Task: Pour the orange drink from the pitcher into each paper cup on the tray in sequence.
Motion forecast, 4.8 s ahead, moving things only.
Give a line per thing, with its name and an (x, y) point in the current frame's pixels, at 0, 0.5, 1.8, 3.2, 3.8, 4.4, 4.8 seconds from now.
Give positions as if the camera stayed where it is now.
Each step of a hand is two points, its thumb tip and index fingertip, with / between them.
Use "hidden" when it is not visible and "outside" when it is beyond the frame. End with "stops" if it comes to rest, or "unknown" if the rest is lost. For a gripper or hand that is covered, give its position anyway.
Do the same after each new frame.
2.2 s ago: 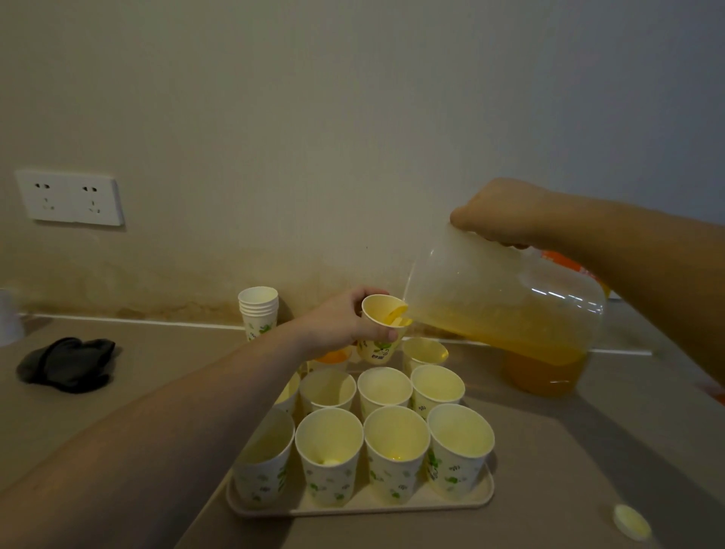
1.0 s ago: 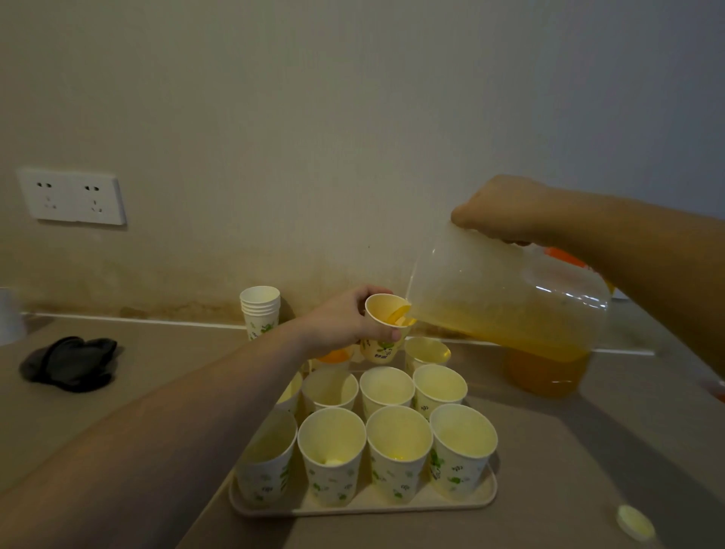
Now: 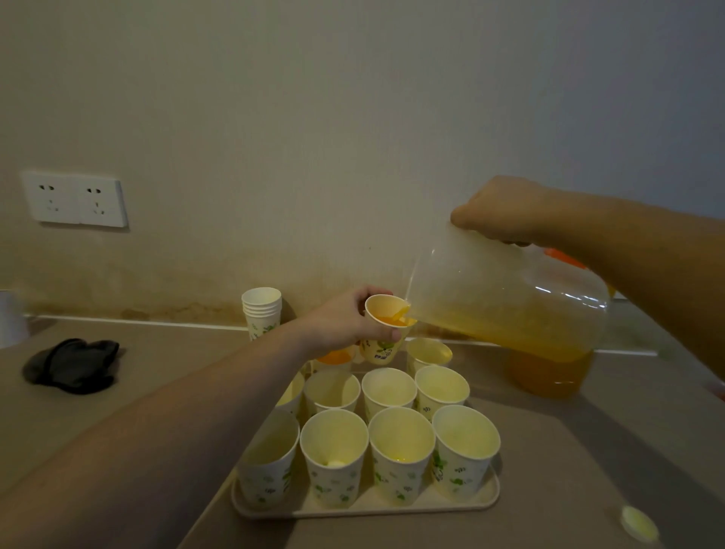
transparent plastic pitcher: (506, 293) (506, 291) (505, 290) (513, 314) (510, 317) (504, 318) (503, 321)
paper cup with green print: (385, 327) (385, 327) (381, 328) (384, 340) (387, 353) stops
left hand: (399, 334)/(394, 293) (399, 335)/(394, 293) (395, 330)/(390, 287) (399, 343)/(394, 301) (397, 363)/(393, 317) (392, 366)/(402, 332) (383, 372)/(399, 335)
right hand: (463, 218)/(485, 232) (459, 217)/(483, 231) (460, 214)/(483, 227) (507, 232)/(527, 238) (504, 237)/(522, 243) (500, 240)/(516, 246) (498, 241)/(515, 249)

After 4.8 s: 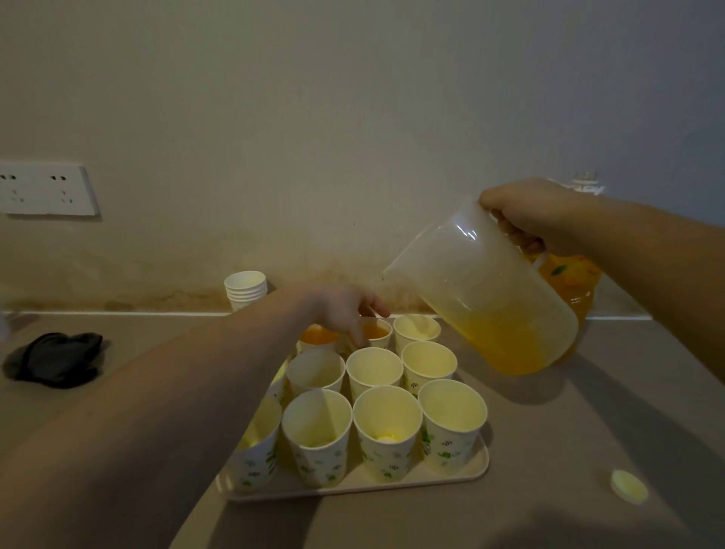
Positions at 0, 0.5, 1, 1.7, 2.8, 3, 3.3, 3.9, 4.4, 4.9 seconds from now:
transparent plastic pitcher: (489, 291) (486, 289) (491, 293) (528, 310) (537, 309) (538, 300) (540, 293) (547, 288) (548, 278) (548, 269)
paper cup with green print: (417, 332) (417, 332) (417, 332) (417, 332) (412, 311) (412, 304) (412, 296) (417, 301) (414, 298) (412, 296)
left hand: (370, 350)/(386, 311) (367, 351)/(387, 309) (351, 356)/(382, 308) (395, 336)/(414, 294) (413, 317)/(421, 269) (417, 302)/(424, 255) (426, 295)/(426, 248) (433, 306)/(425, 247) (432, 304)/(422, 246) (430, 308)/(419, 243)
right hand: (483, 208)/(500, 215) (481, 209)/(495, 215) (485, 210)/(499, 219) (523, 226)/(540, 232) (532, 227)/(545, 233) (534, 219)/(548, 224) (537, 211)/(556, 214) (528, 205)/(547, 218) (514, 193)/(536, 210) (503, 180)/(526, 199)

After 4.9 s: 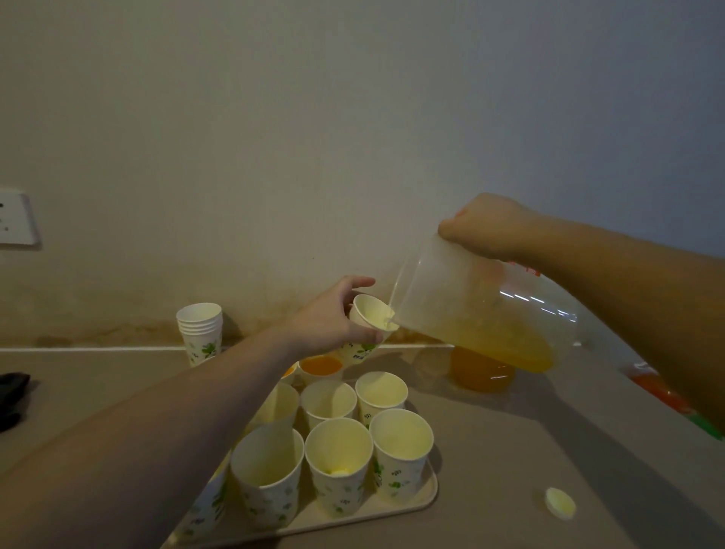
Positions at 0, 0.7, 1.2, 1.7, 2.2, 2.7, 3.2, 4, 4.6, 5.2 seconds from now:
right hand: (443, 225)/(462, 242) (442, 222)/(458, 240) (442, 227)/(465, 244) (443, 227)/(464, 244) (440, 228)/(462, 246) (436, 227)/(459, 245) (433, 225)/(447, 239) stops

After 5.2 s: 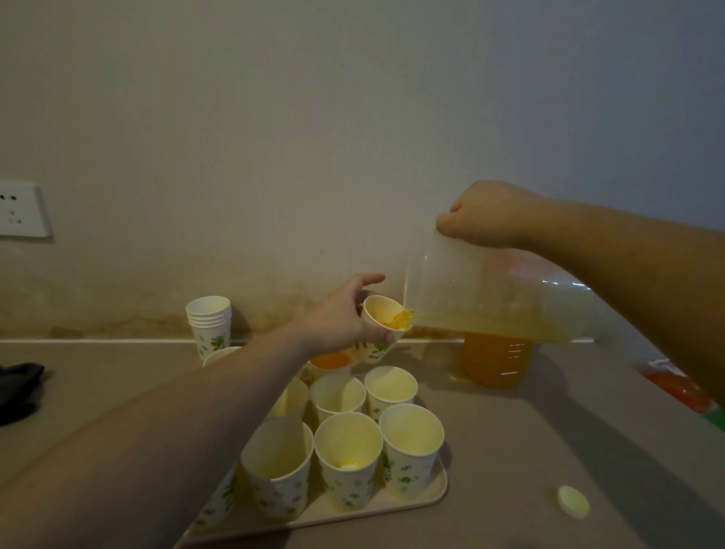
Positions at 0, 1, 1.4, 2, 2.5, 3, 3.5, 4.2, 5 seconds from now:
transparent plastic pitcher: (496, 288) (496, 288) (492, 292) (485, 308) (494, 295) (494, 288) (493, 281) (490, 277) (489, 308)
right hand: (440, 216)/(458, 232) (441, 215)/(465, 234) (452, 213)/(474, 232) (473, 230)/(489, 240) (460, 218)/(482, 237) (441, 215)/(464, 232) (437, 210)/(463, 230) (430, 206)/(452, 223) (470, 231)/(483, 247)

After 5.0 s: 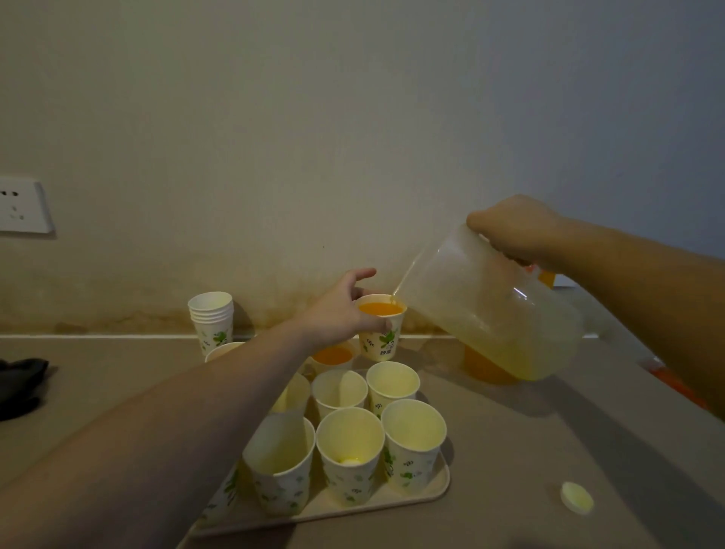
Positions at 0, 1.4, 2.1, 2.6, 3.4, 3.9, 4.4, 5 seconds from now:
transparent plastic pitcher: (492, 303) (471, 353) (467, 352) (466, 351) (466, 353) (469, 335) stops
paper cup with green print: (381, 326) (384, 346) (383, 347) (384, 350) (382, 351) stops
left hand: (391, 326)/(375, 269) (387, 358)/(390, 303) (379, 362)/(392, 308) (378, 366)/(394, 318) (380, 369)/(393, 314) (375, 297)/(379, 288) (388, 288)/(392, 288) (375, 282)/(378, 284)
right hand: (473, 225)/(486, 241) (500, 287)/(518, 300) (497, 285)/(514, 299) (496, 284)/(511, 298) (497, 285)/(512, 300) (503, 266)/(521, 282) (502, 262)/(520, 278) (503, 256)/(525, 273)

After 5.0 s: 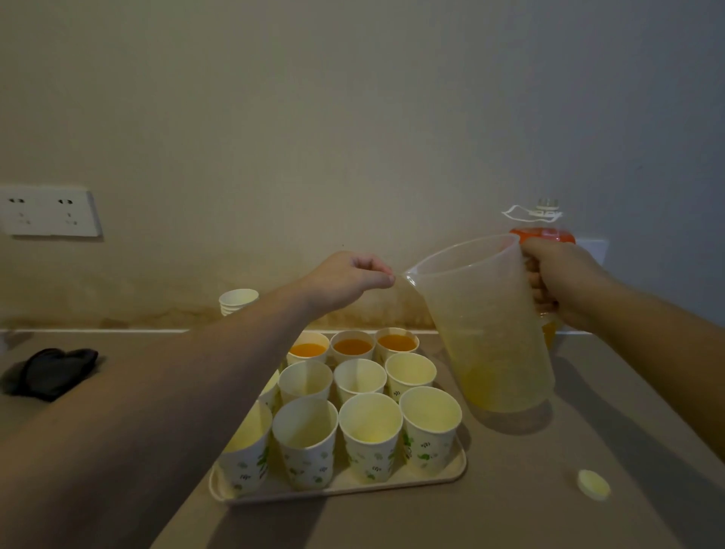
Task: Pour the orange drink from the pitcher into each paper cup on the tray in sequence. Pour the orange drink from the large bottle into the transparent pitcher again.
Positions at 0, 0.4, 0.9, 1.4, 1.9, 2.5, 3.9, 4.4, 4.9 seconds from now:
transparent plastic pitcher: (486, 323) (490, 319) (476, 306) (411, 283) (410, 284) (473, 293) (657, 372) (640, 361) (639, 361)
large orange drink bottle: (540, 280) (540, 280) (540, 280) (540, 280) (540, 280) (540, 280) (540, 280) (540, 280) (582, 286)
left hand: (392, 276)/(395, 278) (378, 268)/(379, 272) (321, 271)/(323, 268) (172, 321)/(175, 299) (206, 296)/(204, 295) (324, 284)/(342, 273) (556, 271)/(598, 313) (537, 264)/(524, 273) (555, 309)/(506, 269)
right hand: (516, 248)/(538, 264) (524, 240)/(534, 253) (503, 226)/(520, 242) (424, 202)/(440, 219) (422, 201)/(435, 216) (498, 205)/(516, 219) outside (716, 329)/(717, 344) (719, 326)/(722, 346)

